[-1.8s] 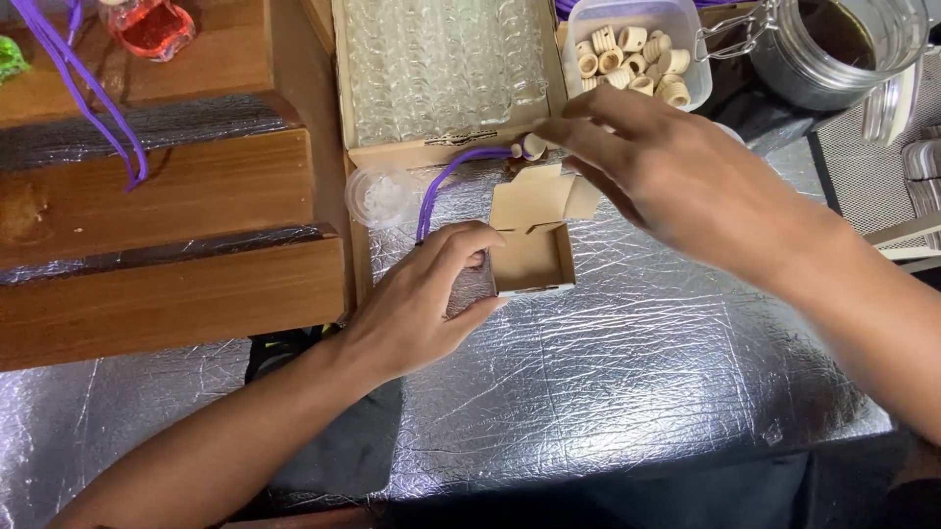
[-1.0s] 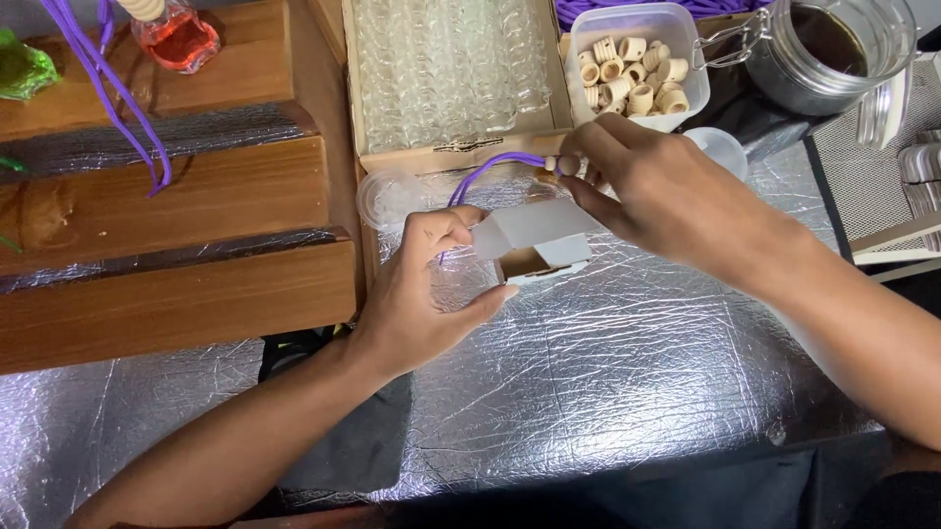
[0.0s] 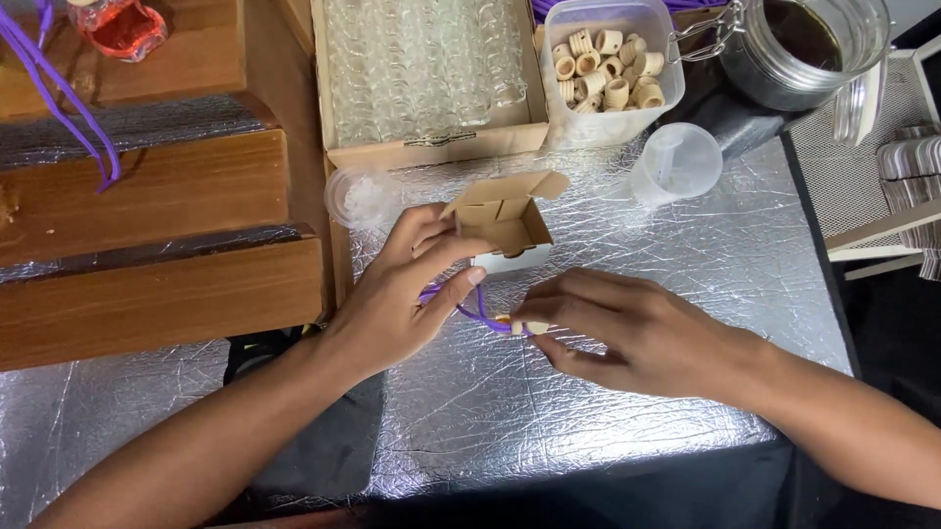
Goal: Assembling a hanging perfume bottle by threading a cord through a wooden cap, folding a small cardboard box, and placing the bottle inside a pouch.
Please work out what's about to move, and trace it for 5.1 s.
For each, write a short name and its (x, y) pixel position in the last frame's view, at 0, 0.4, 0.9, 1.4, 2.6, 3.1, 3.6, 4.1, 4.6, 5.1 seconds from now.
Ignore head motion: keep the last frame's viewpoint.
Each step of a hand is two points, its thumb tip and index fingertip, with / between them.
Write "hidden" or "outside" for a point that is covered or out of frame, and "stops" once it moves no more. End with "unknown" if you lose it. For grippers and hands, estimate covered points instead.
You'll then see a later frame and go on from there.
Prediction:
amber perfume bottle with wooden cap and purple cord: (515, 323) (518, 263) (506, 260) (510, 253) (506, 246) (507, 246) (504, 246) (503, 243) (502, 247) (497, 248)
left hand: (476, 279)/(493, 249) (481, 298)/(484, 248) (472, 297)/(452, 283) (476, 300)/(464, 275) (471, 299)/(465, 268) (473, 302)/(483, 249) (473, 296)/(487, 235) (482, 295)/(480, 240) (480, 298)/(489, 262) (481, 294)/(467, 262)
right hand: (537, 352)/(514, 325) (546, 293)/(544, 252) (527, 285)/(529, 251) (533, 268)/(529, 226) (528, 289)/(505, 249) (515, 319)/(508, 312) (478, 360)/(487, 323) (531, 279)/(524, 259) (527, 284)/(516, 273) (503, 304)/(505, 243)

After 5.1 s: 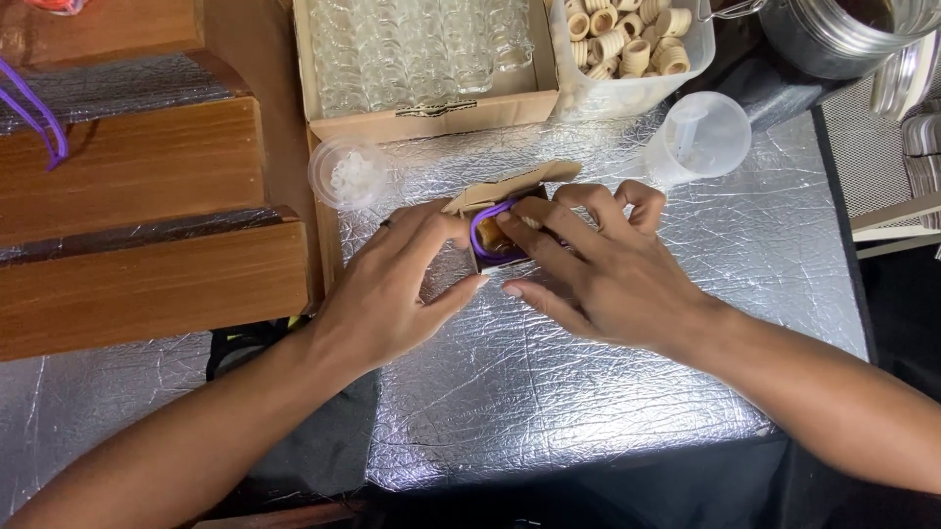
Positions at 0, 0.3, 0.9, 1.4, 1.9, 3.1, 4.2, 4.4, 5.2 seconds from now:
left hand: (482, 282)/(467, 248) (481, 285)/(466, 255) (482, 287)/(465, 256) (476, 284)/(461, 244) (476, 277)/(470, 221) (474, 281)/(492, 228) (473, 281)/(490, 225) (473, 281)/(489, 226) (469, 272)/(453, 230)
right hand: (506, 293)/(508, 226) (501, 294)/(499, 214) (488, 298)/(483, 222) (578, 230)/(550, 200) (577, 242)/(544, 197) (552, 243)/(533, 231) (606, 220)/(577, 226) (572, 231)/(555, 218) (569, 253)/(545, 187)

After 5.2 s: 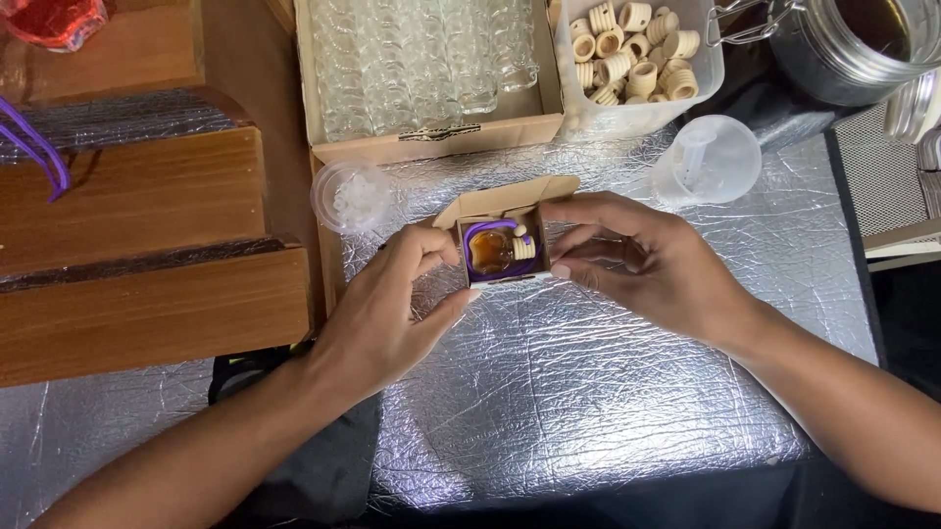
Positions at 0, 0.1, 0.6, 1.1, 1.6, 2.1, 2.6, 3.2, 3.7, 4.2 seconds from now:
amber perfume bottle with wooden cap and purple cord: (498, 251) (496, 251) (498, 252) (482, 267) (496, 249) (496, 248) (495, 249) (495, 247) (491, 255) hidden
left hand: (470, 298)/(453, 256) (469, 296)/(438, 267) (473, 296)/(426, 238) (472, 295)/(434, 235) (476, 294)/(450, 220) (472, 293)/(451, 236) (472, 292)/(457, 235) stops
right hand: (571, 280)/(547, 215) (567, 284)/(546, 216) (560, 286)/(576, 200) (560, 291)/(561, 217) (560, 288)/(554, 224) (557, 289)/(556, 230) (556, 286)/(553, 217) (558, 286)/(550, 217) (555, 289)/(544, 216) (555, 282)/(538, 233)

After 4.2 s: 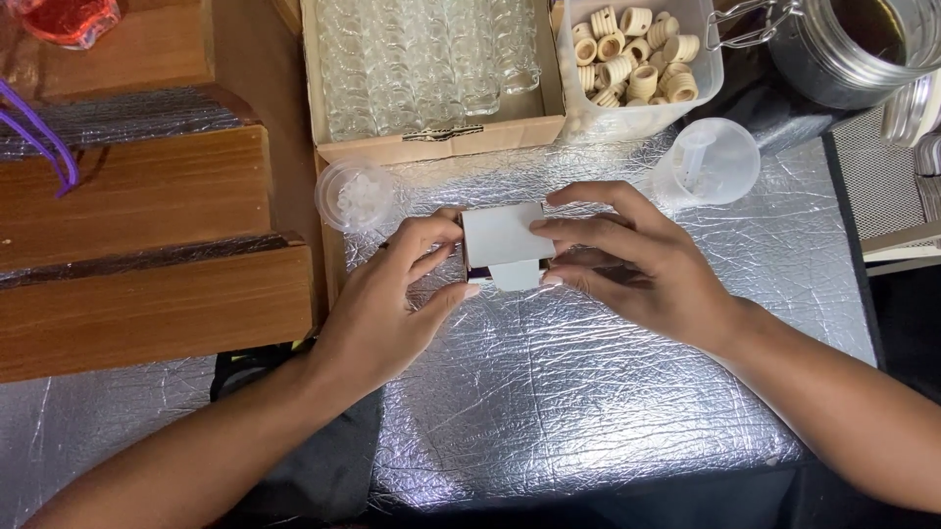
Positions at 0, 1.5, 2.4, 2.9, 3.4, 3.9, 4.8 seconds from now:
left hand: (473, 295)/(462, 239) (476, 302)/(463, 243) (476, 302)/(464, 244) (477, 301)/(463, 242) (472, 301)/(481, 282) (469, 301)/(479, 284) (474, 305)/(477, 291)
right hand: (557, 282)/(541, 232) (541, 293)/(536, 247) (542, 290)/(528, 268) (541, 299)/(528, 270) (543, 303)/(520, 274) (541, 306)/(519, 277) (535, 315)/(519, 284)

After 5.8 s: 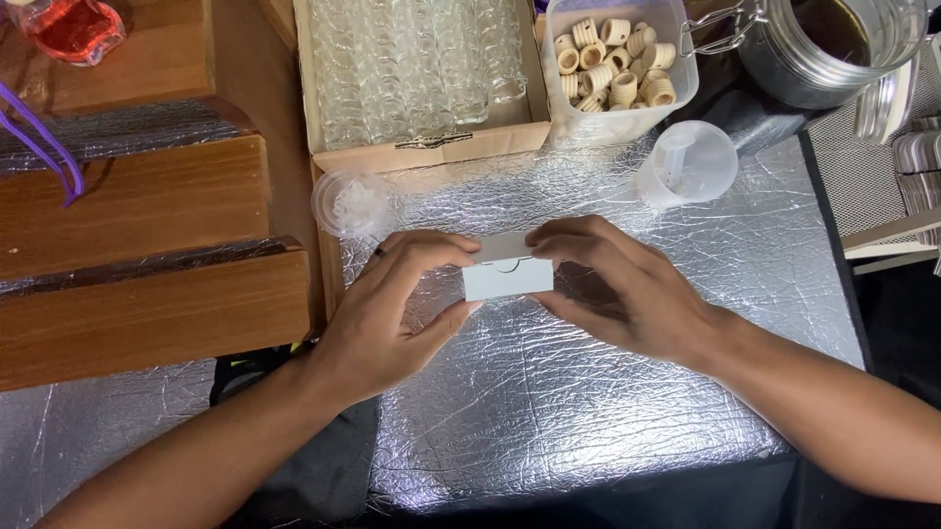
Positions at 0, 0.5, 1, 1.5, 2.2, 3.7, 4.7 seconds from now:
left hand: (475, 308)/(472, 258) (478, 310)/(475, 267) (476, 314)/(484, 273) (475, 313)/(492, 272) (478, 314)/(496, 272) (477, 312)/(470, 268) (485, 315)/(487, 279)
right hand: (540, 300)/(536, 257) (542, 310)/(538, 266) (536, 307)/(533, 270) (537, 313)/(529, 269) (538, 317)/(526, 268) (542, 312)/(544, 272) (530, 314)/(533, 280)

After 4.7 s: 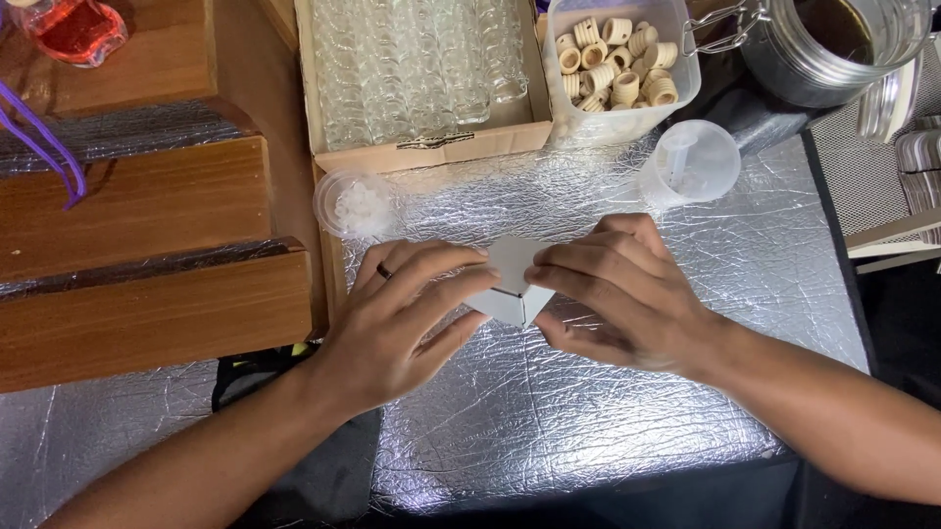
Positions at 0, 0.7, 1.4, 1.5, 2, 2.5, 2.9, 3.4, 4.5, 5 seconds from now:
left hand: (487, 315)/(489, 279) (472, 305)/(475, 259) (469, 309)/(471, 261) (469, 306)/(467, 253) (496, 327)/(492, 291) (489, 322)/(487, 287) (481, 321)/(479, 281) (477, 311)/(470, 267) (469, 305)/(466, 249) (471, 298)/(467, 242)
right hand: (532, 314)/(535, 280) (538, 302)/(538, 257) (543, 312)/(537, 254) (544, 298)/(542, 246) (526, 323)/(532, 281) (533, 322)/(546, 276) (555, 309)/(552, 262) (556, 320)/(560, 275) (541, 297)/(530, 242) (547, 295)/(540, 242)

